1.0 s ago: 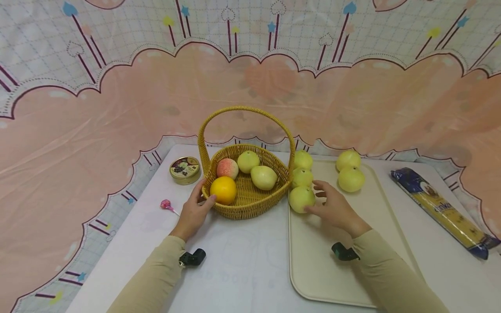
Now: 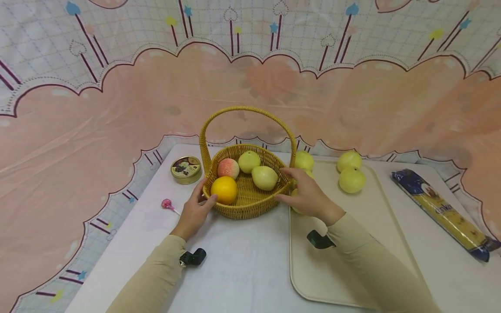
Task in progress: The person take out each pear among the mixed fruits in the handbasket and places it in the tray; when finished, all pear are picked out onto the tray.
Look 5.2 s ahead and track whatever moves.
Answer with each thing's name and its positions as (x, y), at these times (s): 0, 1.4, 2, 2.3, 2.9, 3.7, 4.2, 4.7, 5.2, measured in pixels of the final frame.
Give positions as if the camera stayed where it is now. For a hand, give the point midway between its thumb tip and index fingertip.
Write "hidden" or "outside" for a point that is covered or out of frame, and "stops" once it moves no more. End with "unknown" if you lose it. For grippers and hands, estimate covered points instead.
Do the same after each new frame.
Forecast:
pale yellow-green pear: (265, 178) (262, 176) (258, 181) (256, 184) (255, 184) (255, 182) (258, 178) (270, 182) (304, 193)
right hand: (274, 182) (252, 173) (250, 178) (247, 182) (247, 182) (247, 180) (249, 174) (263, 180) (299, 190)

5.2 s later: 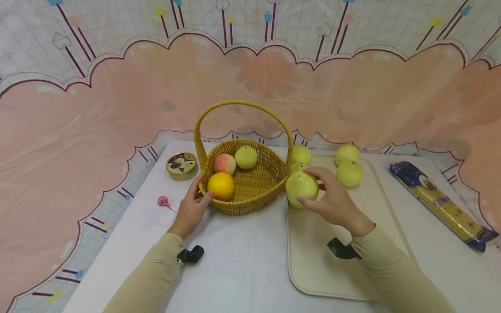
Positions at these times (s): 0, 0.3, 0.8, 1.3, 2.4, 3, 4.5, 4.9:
pale yellow-green pear: (301, 189) (325, 193) (346, 195) (352, 196) (356, 194) (355, 193) hidden (355, 194)
right hand: (296, 185) (319, 188) (341, 190) (348, 190) (355, 190) (355, 189) (314, 173) (286, 173)

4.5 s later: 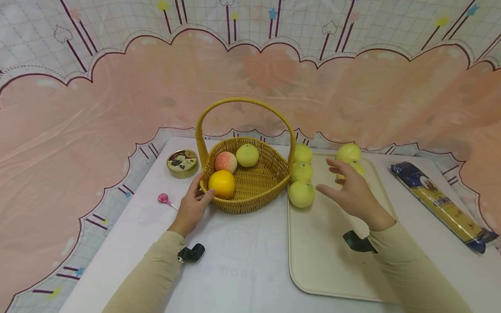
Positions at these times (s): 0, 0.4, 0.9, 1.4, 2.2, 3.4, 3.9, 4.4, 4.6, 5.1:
right hand: (316, 173) (288, 172) (259, 168) (247, 161) (243, 158) (245, 158) (245, 161) (244, 163) stops

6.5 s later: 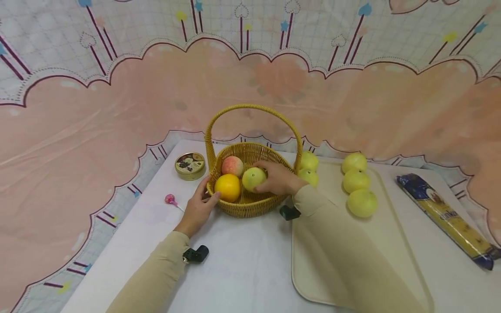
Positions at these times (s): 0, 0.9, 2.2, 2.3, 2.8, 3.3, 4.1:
round yellow-green pear: (254, 180) (293, 180) (334, 201) (334, 200) (334, 204) stops
right hand: (248, 178) (287, 178) (330, 195) (329, 196) (329, 200) (328, 202) (331, 199)

